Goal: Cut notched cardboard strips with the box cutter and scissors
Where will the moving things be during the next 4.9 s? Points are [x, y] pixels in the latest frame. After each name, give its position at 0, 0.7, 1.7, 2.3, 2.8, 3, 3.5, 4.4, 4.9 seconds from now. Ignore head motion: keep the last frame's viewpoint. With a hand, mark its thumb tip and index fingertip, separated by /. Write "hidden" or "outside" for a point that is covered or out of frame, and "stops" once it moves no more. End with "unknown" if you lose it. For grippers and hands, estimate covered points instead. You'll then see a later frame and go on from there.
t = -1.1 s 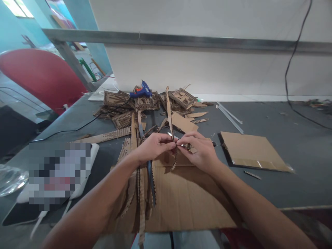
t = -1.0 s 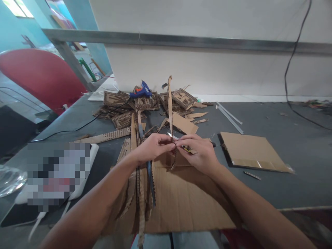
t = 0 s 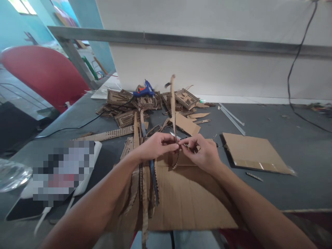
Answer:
long corrugated cardboard strip: [175, 127] [172, 131] [171, 130] [173, 131] [174, 132] [173, 134] stops
right hand: [183, 145]/[190, 149] [182, 144]/[175, 137] [182, 146]/[180, 144] [183, 146]/[179, 145] [183, 147]/[177, 145] [182, 146]/[179, 144] [182, 145]/[176, 142] [183, 144]/[177, 141] [182, 146]/[178, 147]

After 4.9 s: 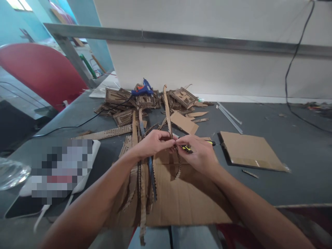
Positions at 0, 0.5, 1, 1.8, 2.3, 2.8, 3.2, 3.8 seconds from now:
left hand: [177, 142]/[180, 143] [180, 141]/[179, 143] [178, 142]/[180, 144] [177, 143]/[177, 145] [177, 145]/[178, 147] [176, 146]/[176, 149] [179, 142]/[179, 143] [178, 143]/[177, 146]

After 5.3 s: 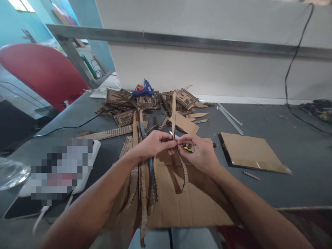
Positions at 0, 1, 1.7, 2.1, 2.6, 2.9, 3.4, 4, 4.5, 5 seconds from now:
left hand: [179, 143]/[177, 148] [180, 145]/[181, 146] [179, 149]/[178, 150] [181, 142]/[178, 145] [181, 145]/[181, 145] [179, 149]/[177, 151] [179, 145]/[179, 147] [180, 145]/[180, 146] [177, 152]/[175, 153] [180, 148]/[178, 147]

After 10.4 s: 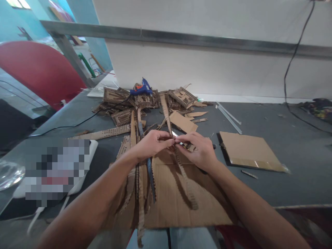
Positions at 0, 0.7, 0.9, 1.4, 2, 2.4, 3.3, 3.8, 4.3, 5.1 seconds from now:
long corrugated cardboard strip: [175, 149] [173, 155] [176, 155] [174, 156] [177, 156] [178, 156] [175, 159] [177, 155] [177, 156] [175, 159]
left hand: [178, 142]/[177, 146] [176, 146]/[175, 150] [177, 141]/[175, 147] [179, 141]/[175, 147] [176, 146]/[175, 148] [176, 141]/[175, 147] [176, 148]/[178, 149] [178, 145]/[178, 146] [178, 144]/[177, 148] [177, 150]/[181, 150]
right hand: [179, 144]/[175, 141] [178, 145]/[174, 137] [180, 144]/[175, 141] [177, 144]/[172, 141] [177, 145]/[176, 141] [178, 145]/[178, 142] [177, 145]/[173, 144] [179, 144]/[177, 142] [179, 143]/[174, 142] [184, 140]/[182, 139]

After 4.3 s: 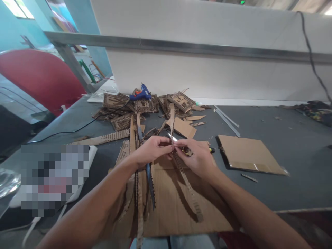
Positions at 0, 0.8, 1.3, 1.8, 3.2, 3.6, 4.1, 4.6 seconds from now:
long corrugated cardboard strip: [177, 160] [175, 164] [175, 167] [175, 167] [171, 160] [169, 160] [165, 161] [163, 162]
left hand: [178, 149]/[177, 152] [176, 154]/[180, 155] [176, 159]/[181, 149] [176, 160]/[171, 155] [177, 149]/[174, 149] [174, 149]/[173, 151] [172, 149]/[173, 151] [171, 149]/[173, 151]
right hand: [178, 148]/[173, 146] [183, 145]/[181, 144] [240, 207]/[243, 211] unknown

